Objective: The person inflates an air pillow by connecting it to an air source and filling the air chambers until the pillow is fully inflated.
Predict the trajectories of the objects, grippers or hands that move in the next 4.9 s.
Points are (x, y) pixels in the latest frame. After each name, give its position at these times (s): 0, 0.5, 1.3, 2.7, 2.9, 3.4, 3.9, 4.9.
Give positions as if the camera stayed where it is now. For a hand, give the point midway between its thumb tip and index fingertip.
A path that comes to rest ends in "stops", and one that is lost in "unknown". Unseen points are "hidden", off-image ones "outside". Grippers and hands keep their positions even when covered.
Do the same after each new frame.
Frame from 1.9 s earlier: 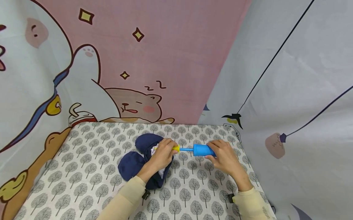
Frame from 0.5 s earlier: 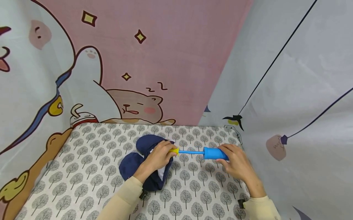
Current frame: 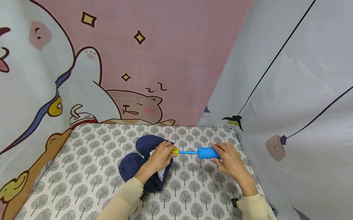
blue hand air pump with yellow nozzle: (202, 153) (194, 151) (199, 151) (192, 151) (192, 152) (203, 151) (208, 151) (192, 151)
right hand: (215, 153) (202, 151) (211, 151) (198, 152) (198, 152) (216, 152) (222, 152) (199, 152)

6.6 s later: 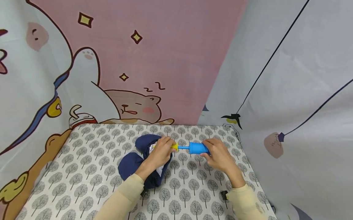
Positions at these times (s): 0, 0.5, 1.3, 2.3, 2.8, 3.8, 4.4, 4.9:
blue hand air pump with yellow nozzle: (196, 148) (191, 149) (209, 148) (194, 148) (193, 149) (206, 148) (197, 147) (191, 147)
right hand: (205, 149) (197, 150) (224, 149) (201, 149) (202, 150) (219, 149) (203, 148) (198, 148)

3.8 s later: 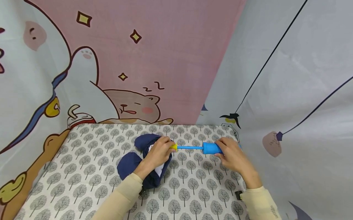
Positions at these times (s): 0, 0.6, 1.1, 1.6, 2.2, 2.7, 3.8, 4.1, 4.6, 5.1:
blue hand air pump with yellow nozzle: (206, 148) (196, 146) (191, 147) (203, 146) (204, 146) (195, 145) (211, 146) (208, 146) (199, 146) (195, 147)
right hand: (218, 149) (202, 147) (197, 148) (216, 146) (215, 147) (201, 147) (225, 147) (219, 146) (205, 147) (201, 147)

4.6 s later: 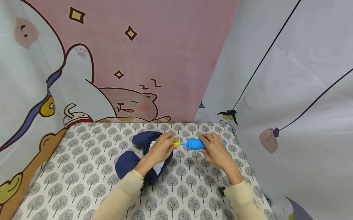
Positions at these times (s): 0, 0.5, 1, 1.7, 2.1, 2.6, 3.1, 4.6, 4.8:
blue hand air pump with yellow nozzle: (196, 144) (193, 144) (207, 145) (203, 143) (197, 144) (193, 146) (207, 147) (194, 146) (199, 146)
right hand: (203, 144) (199, 145) (219, 144) (213, 144) (203, 146) (200, 147) (220, 147) (200, 148) (209, 147)

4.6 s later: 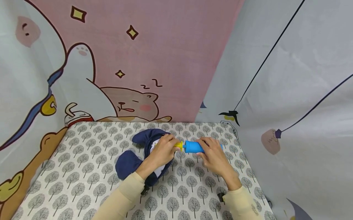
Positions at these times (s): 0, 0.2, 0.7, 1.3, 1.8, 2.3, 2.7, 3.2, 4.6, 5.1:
blue hand air pump with yellow nozzle: (195, 147) (200, 147) (214, 145) (205, 144) (196, 144) (197, 143) (205, 145) (204, 145) (210, 148) (209, 148)
left hand: (184, 147) (184, 146) (184, 145) (185, 144) (186, 144) (182, 141) (178, 138) (182, 141) (184, 144) (186, 145)
right hand: (201, 148) (209, 148) (229, 146) (215, 145) (202, 145) (206, 145) (219, 147) (215, 147) (223, 149) (219, 150)

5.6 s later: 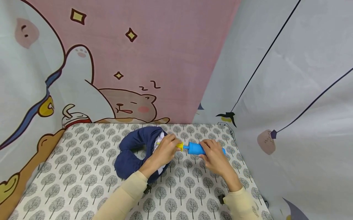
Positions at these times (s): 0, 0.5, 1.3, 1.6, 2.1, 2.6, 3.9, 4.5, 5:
blue hand air pump with yellow nozzle: (197, 149) (196, 149) (208, 150) (203, 148) (196, 148) (202, 148) (196, 148) (204, 148) (212, 148)
right hand: (203, 150) (203, 150) (219, 151) (212, 149) (201, 150) (211, 148) (201, 150) (214, 149) (224, 148)

